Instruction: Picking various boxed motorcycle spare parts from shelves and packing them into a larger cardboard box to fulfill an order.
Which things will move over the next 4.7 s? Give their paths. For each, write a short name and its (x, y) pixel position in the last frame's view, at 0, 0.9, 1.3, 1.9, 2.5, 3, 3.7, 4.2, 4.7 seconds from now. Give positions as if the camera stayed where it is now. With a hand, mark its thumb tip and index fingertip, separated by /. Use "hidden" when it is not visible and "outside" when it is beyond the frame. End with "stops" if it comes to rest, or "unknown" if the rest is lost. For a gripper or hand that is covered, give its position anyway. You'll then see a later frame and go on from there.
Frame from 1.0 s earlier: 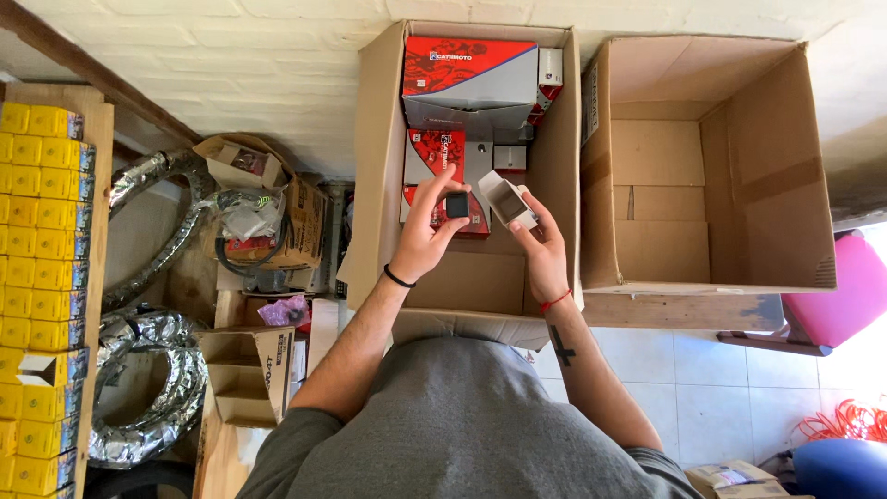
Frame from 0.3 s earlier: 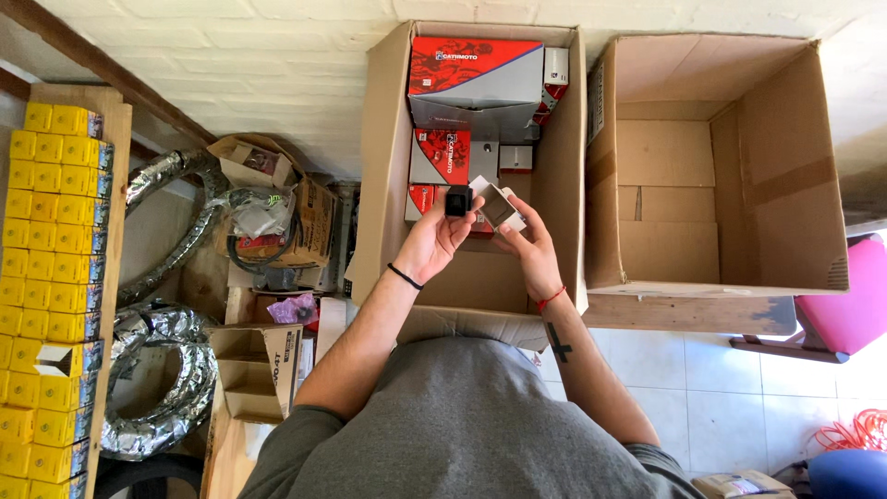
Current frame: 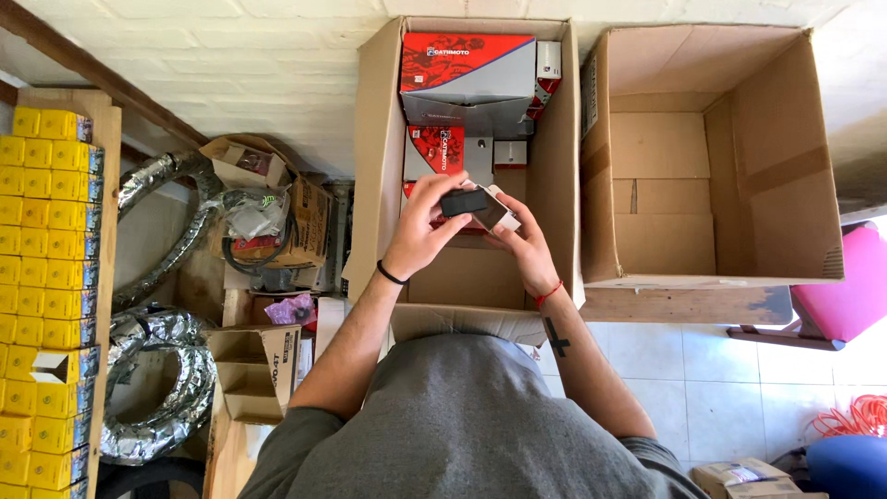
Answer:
small black spare part: (464, 204) (477, 216) (478, 212) hidden hidden hidden hidden hidden hidden
small red and grey parts box: (492, 212) (479, 217) (474, 209) (477, 220) (481, 216) (487, 214) (487, 212) (497, 203) (507, 219)
left hand: (473, 219)/(466, 174) (450, 211)/(446, 182) (463, 214)/(459, 194) (467, 208)/(471, 196) (463, 207)/(468, 193) (471, 206)/(480, 194) (472, 202)/(481, 194) (502, 229)/(488, 169) (503, 242)/(484, 180)
right hand: (496, 226)/(500, 195) (496, 229)/(484, 197) (508, 208)/(487, 187) (502, 200)/(483, 193) (482, 227)/(487, 187) (488, 222)/(494, 185) (483, 220)/(491, 182) (503, 203)/(505, 184) (525, 225)/(538, 183)

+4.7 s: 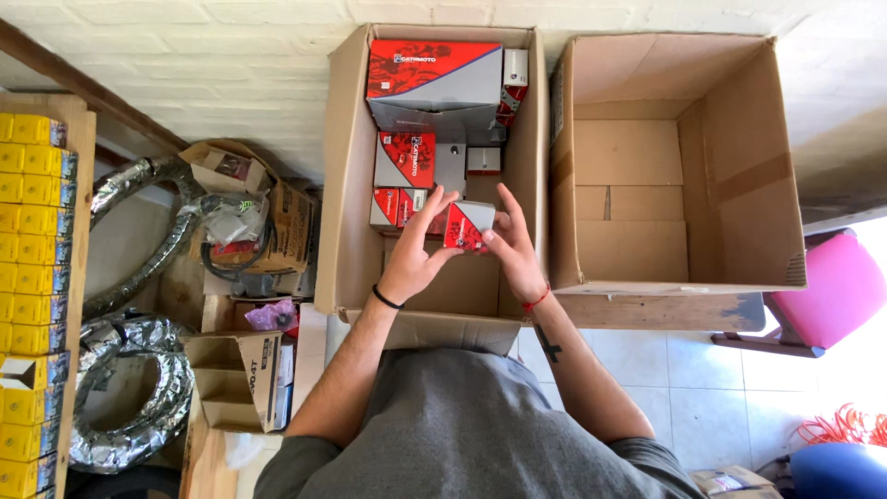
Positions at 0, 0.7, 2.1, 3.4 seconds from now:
small red and grey parts box: (468, 226) (530, 274) (615, 92) (545, 134)
left hand: (463, 249)/(441, 187) (491, 287)/(497, 250) (572, 202)/(570, 165) (591, 197)/(597, 192)
right hand: (486, 232)/(501, 190) (548, 293)/(553, 271) (640, 90)/(632, 92) (556, 150)/(565, 145)

